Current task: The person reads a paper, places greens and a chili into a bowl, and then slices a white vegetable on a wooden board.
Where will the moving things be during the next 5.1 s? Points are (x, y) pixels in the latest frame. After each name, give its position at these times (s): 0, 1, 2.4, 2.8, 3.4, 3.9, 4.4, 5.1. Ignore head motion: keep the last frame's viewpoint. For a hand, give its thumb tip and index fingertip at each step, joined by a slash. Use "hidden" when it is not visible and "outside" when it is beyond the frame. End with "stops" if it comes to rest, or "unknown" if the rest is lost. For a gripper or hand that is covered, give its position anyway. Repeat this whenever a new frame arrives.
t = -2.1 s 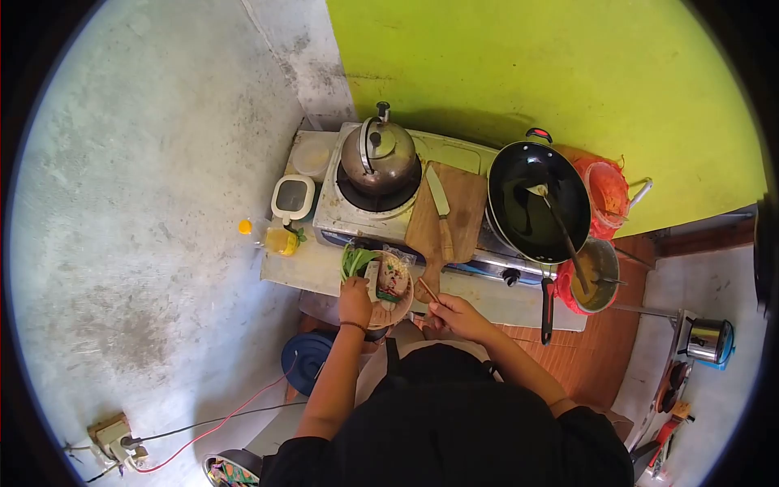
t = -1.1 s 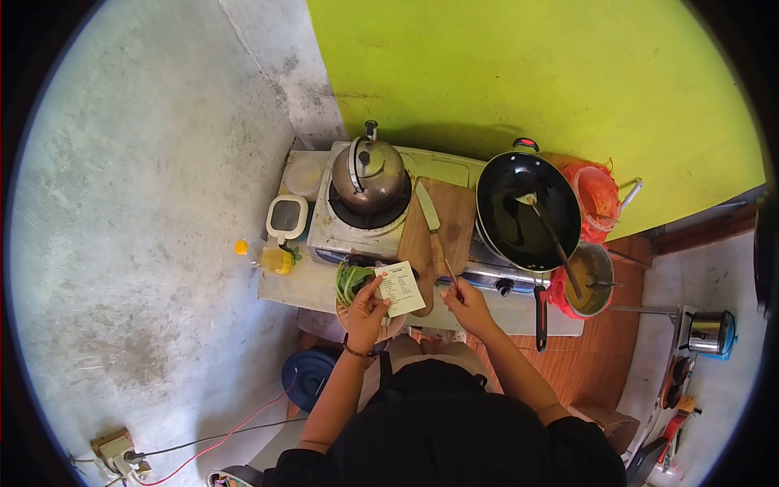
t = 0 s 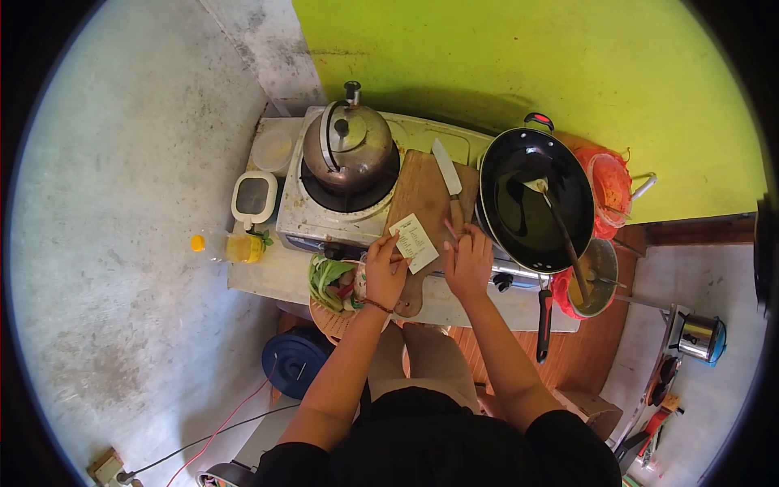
red pencil: (453, 233) (463, 255) (457, 249) (455, 250) (455, 249) (460, 248) (449, 274) (393, 337)
packet of enoki mushrooms: (362, 280) (362, 280) (362, 280) (362, 280) (362, 280) (372, 303) (357, 322) (374, 324)
left hand: (406, 261)/(399, 234) (425, 287)/(413, 254) (438, 294)/(422, 250) (439, 292)/(423, 249) (432, 287)/(422, 250) (358, 306)/(362, 300) (340, 348)/(343, 343) (354, 321)/(355, 319)
right hand: (451, 244)/(462, 240) (446, 248)/(444, 246) (435, 244)/(437, 243) (433, 244)/(436, 244) (433, 244)/(436, 244) (436, 243)/(437, 243) (426, 254)/(422, 250) (373, 335)/(365, 317)

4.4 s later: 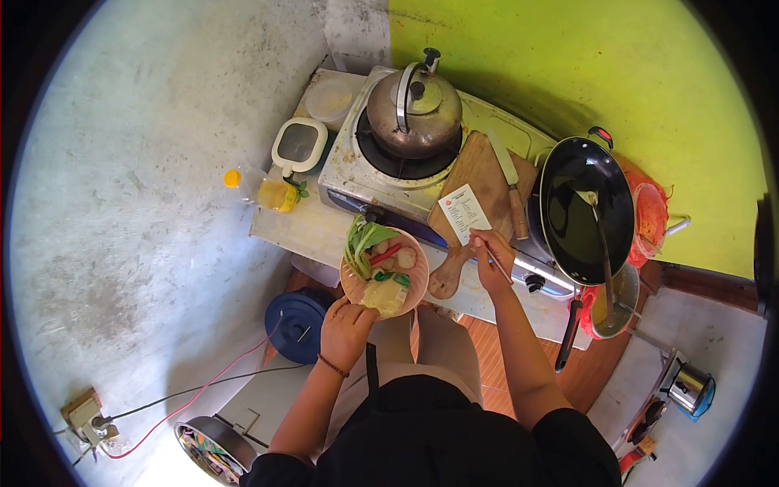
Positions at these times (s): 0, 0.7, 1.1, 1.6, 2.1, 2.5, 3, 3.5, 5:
red pencil: (497, 263) (429, 316) (446, 327) (439, 330) (434, 324) (439, 321) (442, 323) (439, 323) (428, 325)
packet of enoki mushrooms: (385, 295) (402, 299) (408, 300) (404, 305) (403, 300) (407, 295) (407, 295) (406, 296) (400, 298)
bunch of leafy greens: (364, 242) (364, 242) (364, 242) (361, 248) (373, 237) (378, 240) (379, 237) (351, 225) (359, 230)
left hand: (368, 318)/(374, 314) (393, 292)/(393, 290) (360, 278)/(338, 262) (346, 266)/(339, 251) (364, 254)/(355, 231) (362, 257)/(358, 240) (369, 261)/(373, 254) (350, 279)/(347, 254) (365, 280)/(373, 269)
right hand: (478, 238)/(474, 233) (407, 310)/(405, 290) (427, 311)/(418, 304) (419, 317)/(411, 308) (420, 311)/(409, 300) (424, 307)/(414, 295) (427, 309)/(416, 297) (425, 309)/(415, 297) (416, 314)/(407, 303)

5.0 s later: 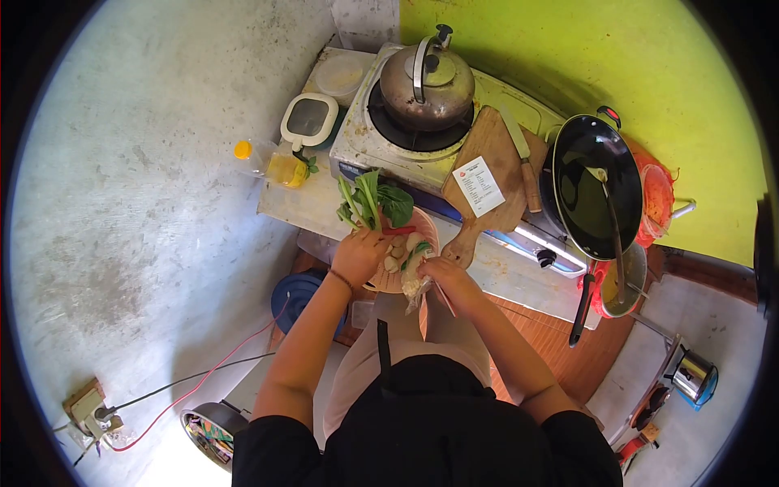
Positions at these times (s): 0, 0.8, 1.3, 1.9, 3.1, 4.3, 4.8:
red pencil: (444, 297) (454, 274) (459, 259) (537, 230) (523, 210) (529, 206) (521, 230)
packet of enoki mushrooms: (415, 270) (417, 255) (416, 243) (417, 236) stops
left hand: (378, 253)/(387, 241) (366, 270)/(360, 253) (367, 272)/(361, 255) (471, 263)/(478, 242) (486, 245)/(490, 205) (487, 240)/(487, 205) (461, 186)/(456, 172)
right hand: (432, 285)/(424, 274) (429, 259)/(432, 250) (436, 240)/(446, 237) (511, 206)/(508, 205) (500, 197)/(502, 197) (503, 196)/(504, 196) (506, 206)/(504, 199)

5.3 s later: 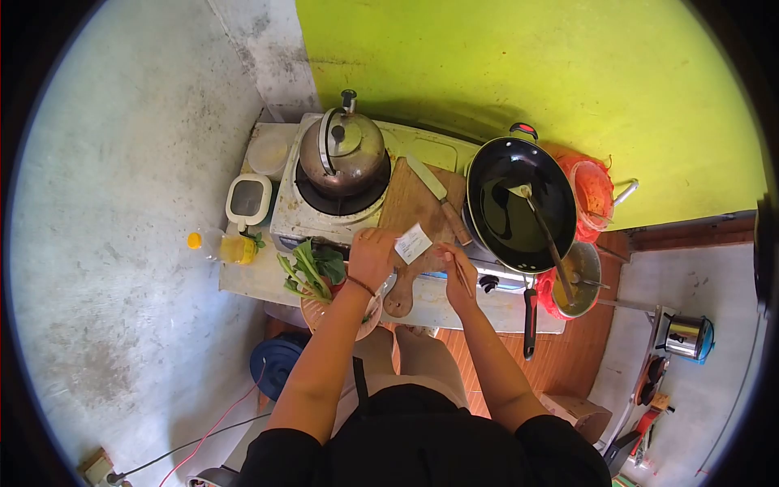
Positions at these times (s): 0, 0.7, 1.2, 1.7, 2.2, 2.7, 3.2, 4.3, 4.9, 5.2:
small printed paper slip: (413, 243) (342, 309) (325, 302) (327, 308) stops
red pencil: (463, 275) (388, 320) (372, 287) (372, 287) (439, 308) (425, 286) hidden hidden hidden hidden
packet of enoki mushrooms: (356, 293) (356, 293) (356, 293) (356, 293) (376, 284) (366, 287) (360, 305) (366, 314) (387, 349) (388, 358)
left hand: (393, 243)/(397, 236) (323, 309)/(326, 303) (312, 315)/(308, 307) (360, 310)/(357, 295) (386, 287)/(386, 272) (368, 284)/(362, 256) (354, 292)/(353, 289) (354, 331)/(349, 327) (374, 371)/(367, 361) (374, 392)/(381, 386)
right hand: (445, 255)/(442, 245) (361, 305)/(360, 297) (359, 303)/(355, 301) (368, 316)/(376, 315) (434, 327)/(441, 331) (432, 297)/(441, 293) (424, 301)/(429, 293) (367, 332)/(376, 318) (392, 360)/(395, 357) (397, 398)/(408, 389)

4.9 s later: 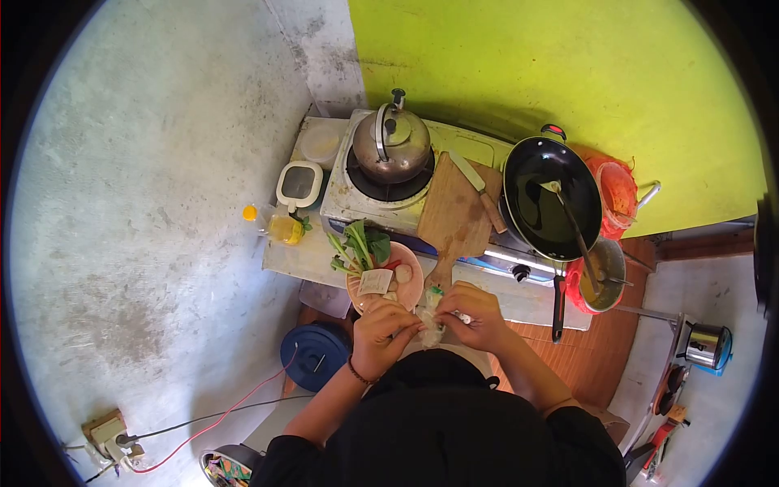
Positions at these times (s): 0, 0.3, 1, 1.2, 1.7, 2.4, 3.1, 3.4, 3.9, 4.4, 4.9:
packet of enoki mushrooms: (430, 317) (430, 326) (431, 335) (437, 332) (446, 353) (425, 319) (410, 306) (407, 290) (428, 303) (414, 286) (415, 291)
left hand: (420, 329)/(416, 319) (419, 351)/(426, 343) (425, 349)/(424, 340) (431, 362)/(432, 351) (422, 369)/(418, 363) (434, 329)/(423, 294) (410, 319)/(406, 298) (416, 300)/(411, 282) (408, 276)/(427, 273) (382, 257)/(412, 254) (417, 301)/(418, 281)
right hand: (438, 317)/(442, 312) (440, 355)/(451, 346) (443, 349)/(450, 342) (442, 360)/(452, 352) (467, 377)/(468, 372) (454, 320)/(447, 322) (428, 338)/(432, 321) (431, 312)/(441, 283) (444, 296)/(444, 288) (444, 319)/(452, 313) (424, 302)/(433, 285)

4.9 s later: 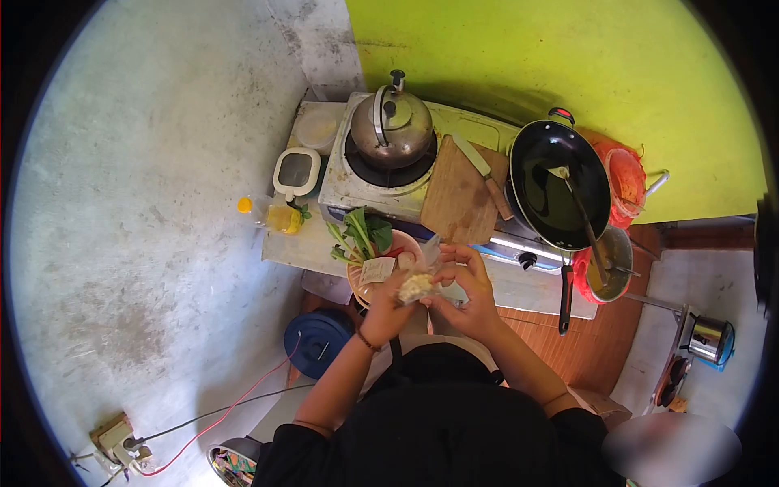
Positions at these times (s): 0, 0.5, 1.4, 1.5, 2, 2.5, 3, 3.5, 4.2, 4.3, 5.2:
packet of enoki mushrooms: (417, 285) (358, 264) (315, 254) (310, 256) (325, 252) (319, 251) (324, 243) stops
left hand: (420, 295)/(421, 274) (343, 252)/(340, 240) (323, 275)/(298, 250) (314, 274)/(290, 249) (328, 263)/(312, 250) (326, 253)/(310, 247) (371, 271)/(367, 259) (370, 276)/(370, 269) (368, 268)/(374, 259) (372, 263)/(379, 255) (407, 263)/(402, 260)
right hand: (428, 298)/(437, 280) (388, 291)/(381, 251) (343, 272)/(334, 240) (345, 270)/(338, 238) (380, 261)/(377, 234) (414, 272)/(411, 257) (433, 283)/(432, 270) (437, 277)/(437, 268) (456, 275)/(456, 267) stops

